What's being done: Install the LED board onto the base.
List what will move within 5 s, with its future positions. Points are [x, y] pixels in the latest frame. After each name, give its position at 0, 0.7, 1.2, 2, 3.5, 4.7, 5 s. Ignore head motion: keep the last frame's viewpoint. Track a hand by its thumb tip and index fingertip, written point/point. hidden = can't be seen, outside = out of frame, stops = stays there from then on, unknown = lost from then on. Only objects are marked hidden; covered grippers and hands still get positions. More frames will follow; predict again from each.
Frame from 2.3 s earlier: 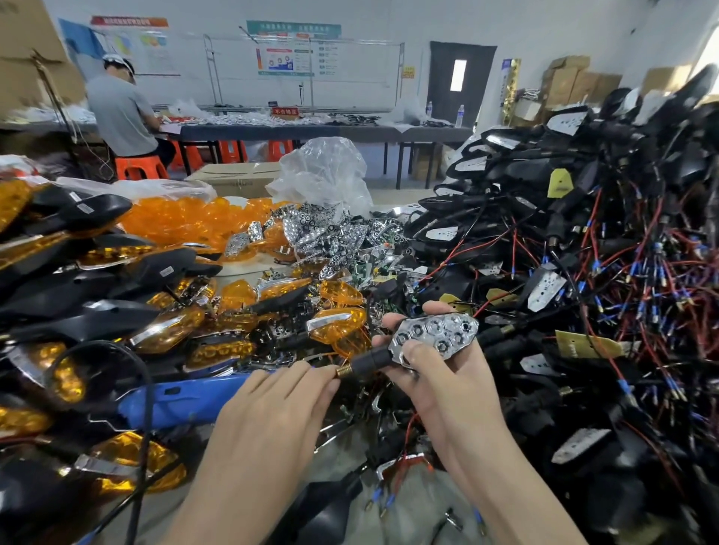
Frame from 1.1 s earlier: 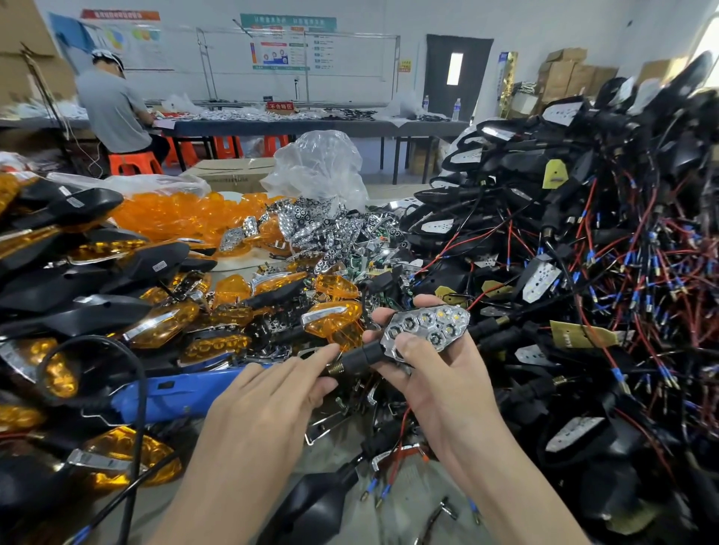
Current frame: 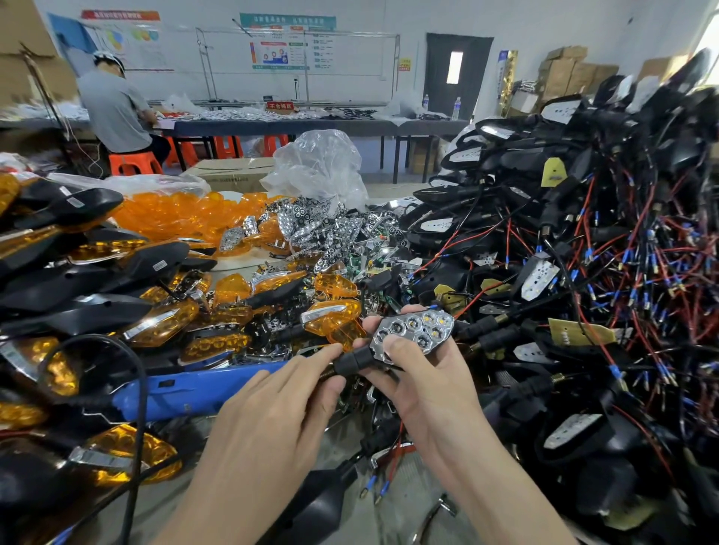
black lamp base with chrome LED reflector: [407, 336] [417, 334] [409, 335] [407, 337] [411, 337] [363, 365] [362, 374]
left hand: [344, 381]/[343, 347] [319, 378]/[325, 384] [318, 381]/[329, 374] [317, 384]/[331, 358] [320, 384]/[318, 384] [347, 378]/[353, 347] [352, 379]/[365, 366]
right hand: [383, 340]/[395, 320] [388, 334]/[406, 315] [382, 335]/[400, 316] [384, 335]/[395, 317] [386, 331]/[395, 313] [380, 332]/[337, 337] [383, 336]/[341, 351]

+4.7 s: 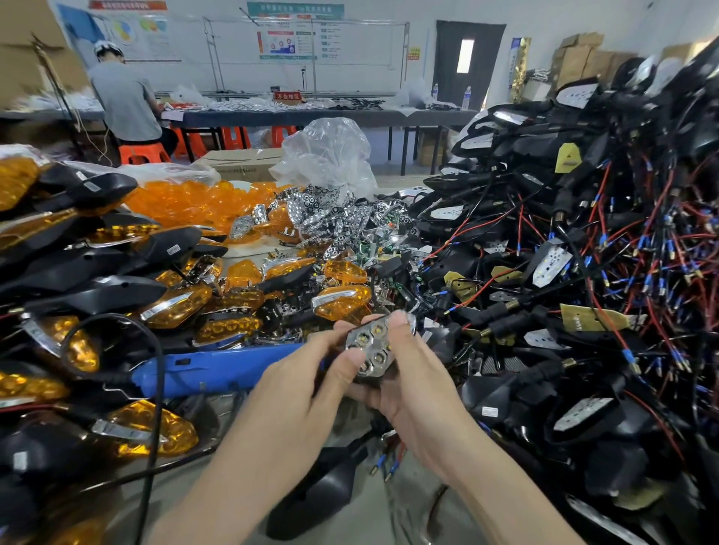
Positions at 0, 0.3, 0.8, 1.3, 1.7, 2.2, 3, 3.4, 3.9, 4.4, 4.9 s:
black lamp base with chrome LED reflector: [374, 346] [373, 356] [365, 366] [364, 365] [365, 368] [359, 364] [417, 341] [476, 350] [411, 311] [377, 321] [406, 341]
left hand: [359, 357]/[364, 329] [364, 360]/[375, 348] [347, 360]/[362, 363] [347, 350]/[365, 347] [365, 374]/[369, 346] [364, 371]/[370, 342] [331, 366]/[338, 334] [282, 422]/[297, 411] [277, 306]/[288, 302] [288, 300]/[296, 296] [331, 321]/[351, 340]
right hand: [392, 314]/[347, 320] [394, 318]/[352, 334] [375, 323]/[345, 343] [370, 325]/[342, 344] [377, 322]/[350, 343] [372, 326]/[345, 340] [426, 292]/[408, 297] [472, 289]/[466, 290] [395, 269]/[389, 279] [364, 278]/[359, 284] [387, 282]/[382, 294]

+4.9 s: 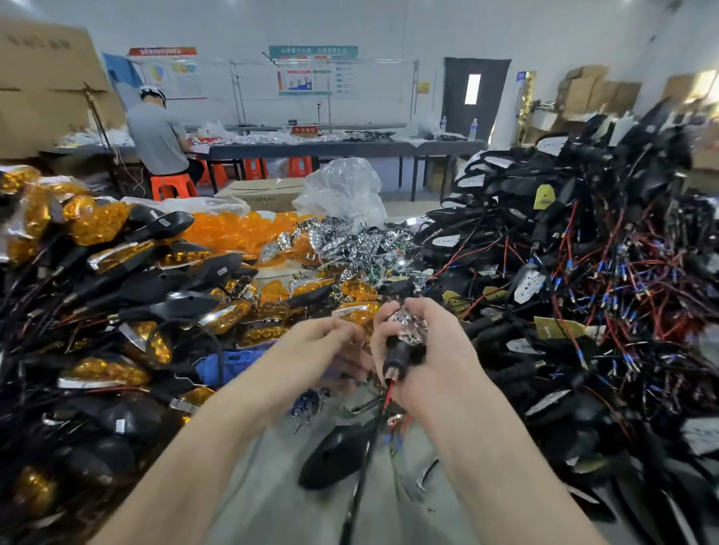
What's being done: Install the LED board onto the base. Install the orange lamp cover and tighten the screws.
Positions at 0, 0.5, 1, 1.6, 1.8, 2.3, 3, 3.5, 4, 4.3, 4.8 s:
black lamp base with chrome LED reflector: [406, 337] [436, 329] [430, 331] [427, 332] [426, 332] [426, 331] [401, 330] [400, 326] [406, 337] [414, 329] [409, 327]
orange lamp cover: [371, 330] [371, 330] [371, 330] [371, 330] [371, 330] [371, 330] [364, 308] [371, 327] [359, 328] [367, 341] [374, 335]
assembled orange turn signal with chrome trim: [356, 312] [356, 312] [355, 314] [321, 273] [344, 299] [356, 309] stops
left hand: [350, 325]/[365, 340] [357, 375]/[366, 377] [333, 336]/[324, 299] [318, 298]/[309, 298] [319, 311]/[318, 301] [315, 294]/[314, 289] [344, 318]/[336, 312] [376, 334]/[378, 310] [379, 349]/[377, 318] [394, 361]/[383, 327] [396, 359]/[384, 326]
right hand: [392, 294]/[388, 303] [445, 295]/[445, 290] [430, 296]/[428, 296] [425, 300]/[422, 296] [426, 299]/[421, 295] [425, 305]/[423, 294] [385, 307]/[389, 303] [375, 324]/[376, 311] [396, 309]/[393, 301] [413, 301]/[407, 293] [406, 307]/[399, 298]

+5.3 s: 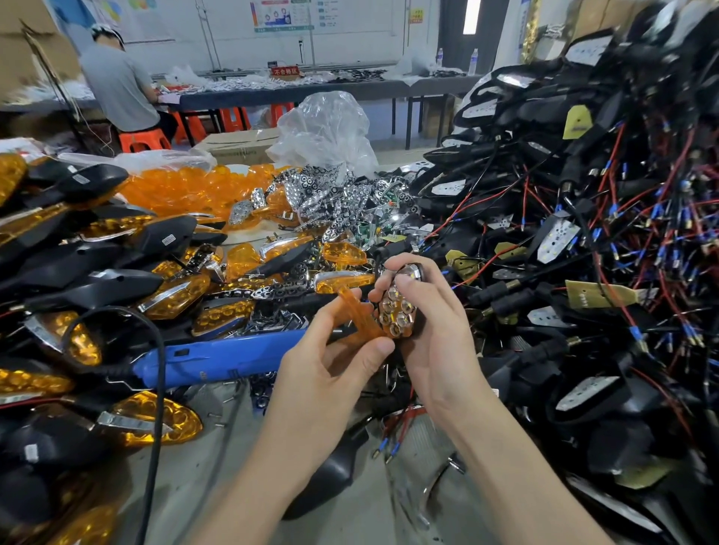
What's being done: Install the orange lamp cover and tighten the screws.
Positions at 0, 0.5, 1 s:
black lamp base with chrome LED reflector: [399, 308] [394, 304] [405, 293]
orange lamp cover: [361, 316] [374, 314] [392, 294]
left hand: [390, 349]/[371, 296] [396, 343]/[385, 284] [383, 332]/[387, 283]
right hand: [396, 282]/[383, 270] [376, 281]/[361, 275] [370, 289]/[368, 272]

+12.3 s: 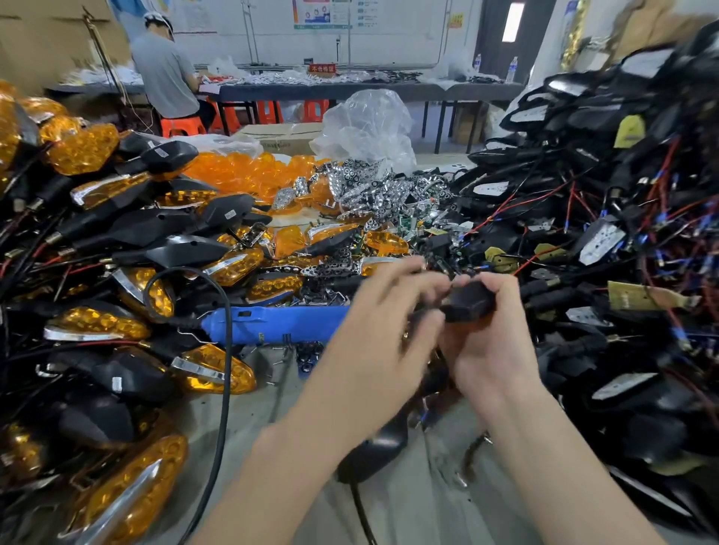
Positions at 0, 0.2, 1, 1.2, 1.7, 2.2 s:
black lamp base with chrome LED reflector: [463, 302] [481, 308] [472, 312] [476, 312] [456, 313] [451, 312]
left hand: [434, 309]/[446, 275] [317, 313]/[330, 299] [335, 389]/[337, 371] [334, 367]/[333, 358] [434, 286]/[454, 265] [445, 293]/[464, 264]
right hand: [467, 271]/[453, 271] [490, 264]/[490, 283] [490, 256]/[473, 285] [509, 254]/[472, 284] [474, 260]/[447, 288] [465, 263]/[429, 282]

